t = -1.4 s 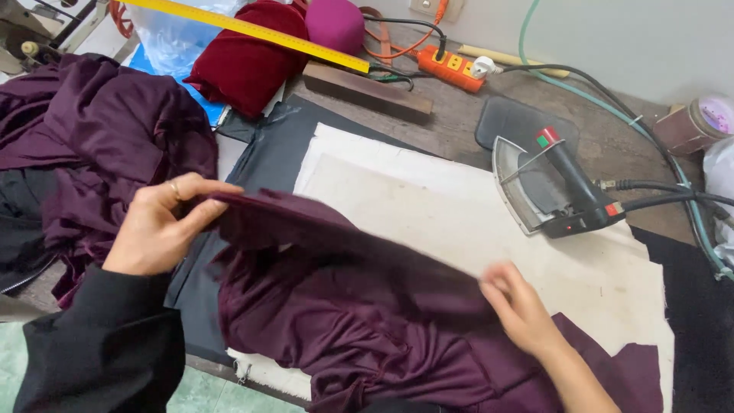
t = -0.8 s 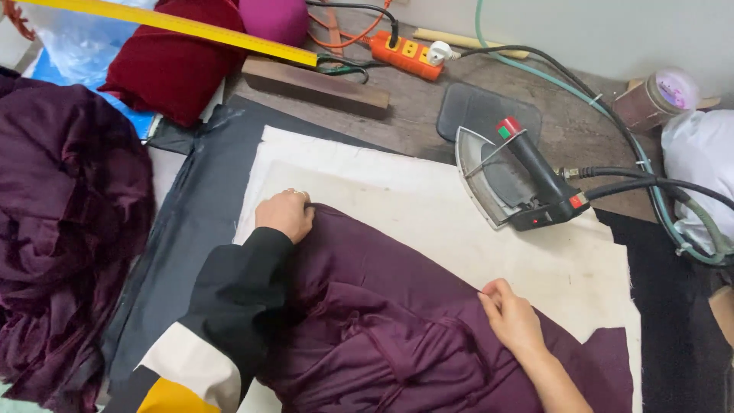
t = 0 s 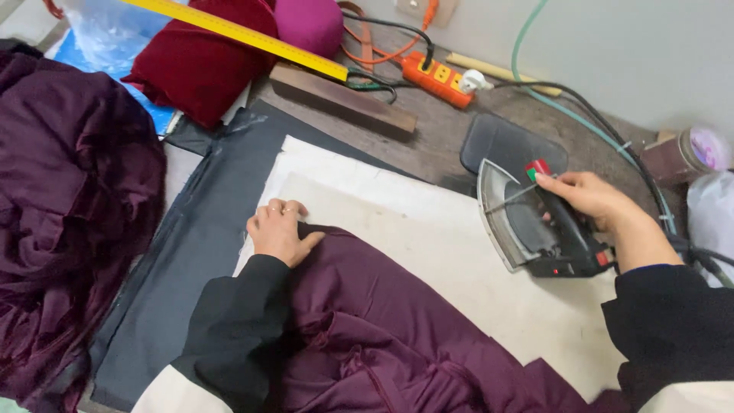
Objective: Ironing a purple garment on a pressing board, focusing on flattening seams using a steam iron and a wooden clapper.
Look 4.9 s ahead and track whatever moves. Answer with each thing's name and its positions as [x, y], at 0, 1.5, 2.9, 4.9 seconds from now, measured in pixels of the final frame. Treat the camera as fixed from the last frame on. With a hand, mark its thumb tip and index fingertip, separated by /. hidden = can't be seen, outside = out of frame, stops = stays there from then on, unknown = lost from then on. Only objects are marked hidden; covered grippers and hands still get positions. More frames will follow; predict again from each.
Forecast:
purple garment: [384, 338] [375, 361] [394, 397] [379, 390]
steam iron: [541, 224] [429, 304] [523, 205] [523, 205]
left hand: [321, 234]/[302, 217] [304, 213]/[298, 217] [340, 321]/[343, 298] [190, 224]/[199, 203]
right hand: [536, 177]/[546, 194] [386, 331]/[425, 312] outside outside

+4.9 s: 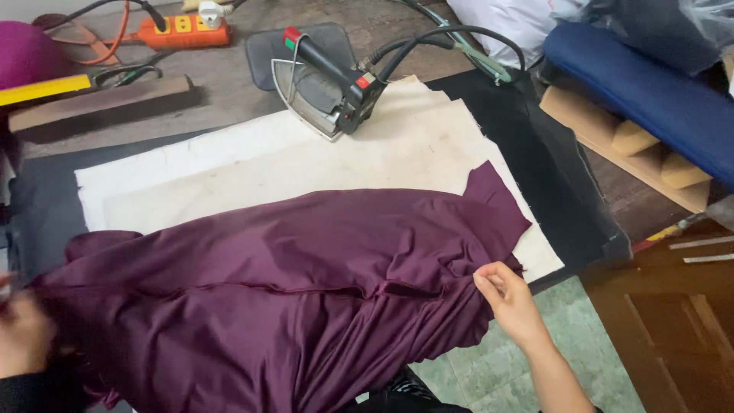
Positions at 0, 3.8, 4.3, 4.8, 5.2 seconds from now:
purple garment: [292, 293] hidden hidden [240, 293] [223, 321]
clear plastic bag of dark fabric: [654, 23] [654, 23] [733, 10] hidden hidden
right hand: [477, 276]/[475, 284] [586, 135]/[620, 93] outside unknown

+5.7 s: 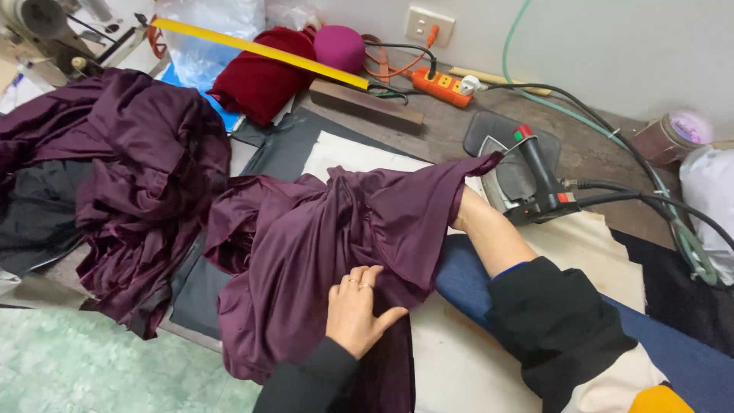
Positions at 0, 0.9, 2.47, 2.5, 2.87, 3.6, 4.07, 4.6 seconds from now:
purple garment: [327, 264] [304, 267] [318, 270] [320, 269] [326, 260] [472, 309] [506, 322] [492, 321]
left hand: [404, 310]/[379, 270] [311, 216]/[316, 214] [257, 219]/[257, 218] [251, 217]/[251, 216] [331, 201]/[336, 219] [435, 284]/[435, 255] [374, 250]/[368, 256] [302, 238]/[291, 240]
right hand: [416, 185]/[413, 193] [421, 230]/[443, 254] [411, 188]/[397, 193] [416, 180]/[400, 184] [483, 154]/[473, 151] outside outside outside

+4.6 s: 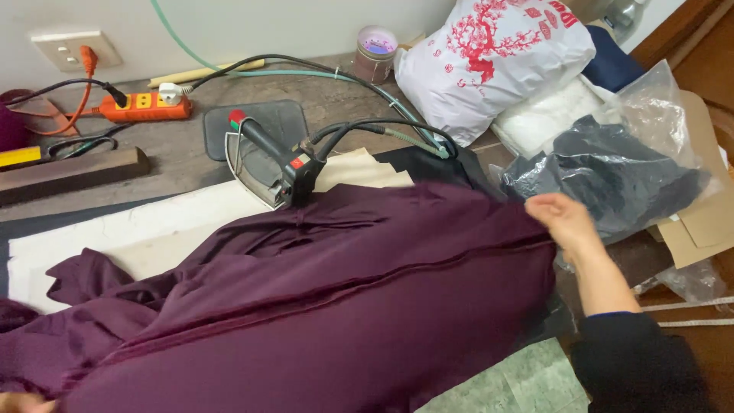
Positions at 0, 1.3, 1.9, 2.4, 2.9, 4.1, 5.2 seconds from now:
purple garment: [315, 310] [321, 296] [280, 321] stops
steam iron: [270, 163] [270, 163] [270, 163] [274, 162] [379, 122] [631, 259] [487, 276]
left hand: [78, 377]/[60, 393] [323, 351]/[310, 303] [327, 299]/[301, 262] [331, 280]/[301, 258] [330, 279]/[305, 250] [539, 290]/[526, 253] [290, 346]/[266, 314]
right hand: [532, 203]/[534, 199] [399, 317]/[392, 270] [430, 153]/[422, 137] [235, 134]/[252, 148] [353, 81]/[405, 98] [633, 237]/[647, 248] [467, 283]/[489, 274]

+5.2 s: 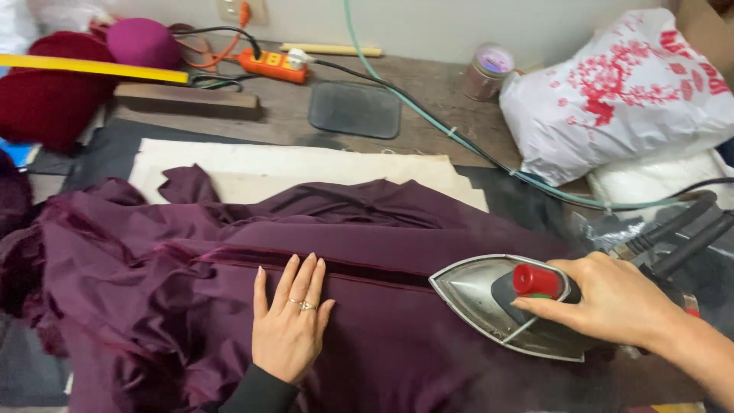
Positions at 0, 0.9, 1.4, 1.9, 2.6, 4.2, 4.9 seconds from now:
steam iron: [539, 307] [301, 264] hidden hidden [509, 292] [382, 128] [382, 129]
wooden clapper block: [187, 101] [187, 101] [210, 113] [190, 132] [265, 259] hidden [251, 153]
left hand: [332, 298]/[323, 261] [151, 209]/[152, 200] [195, 118]/[208, 98] [185, 132]/[184, 109] [299, 302]/[256, 246] unknown
right hand: [517, 304]/[543, 306] [268, 279]/[316, 255] unknown

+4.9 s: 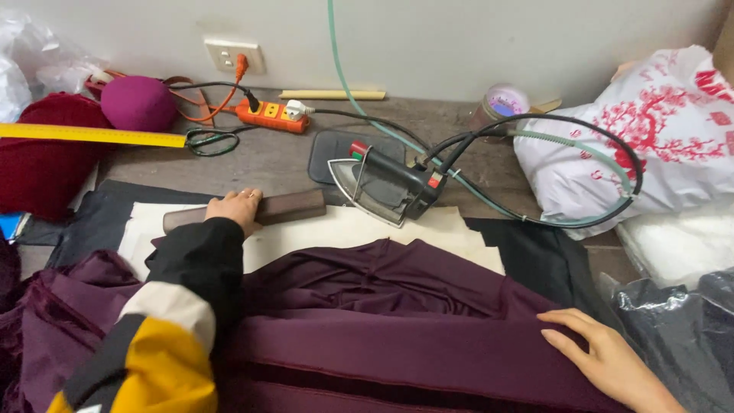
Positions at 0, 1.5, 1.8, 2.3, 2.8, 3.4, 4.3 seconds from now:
purple garment: [333, 338] [373, 366] [359, 380] [370, 364] [376, 383] [361, 382] [354, 384]
left hand: [261, 228]/[257, 201] outside [466, 361]/[450, 363] [196, 337]/[194, 332] [181, 399]/[184, 392] [165, 301]/[160, 299] outside

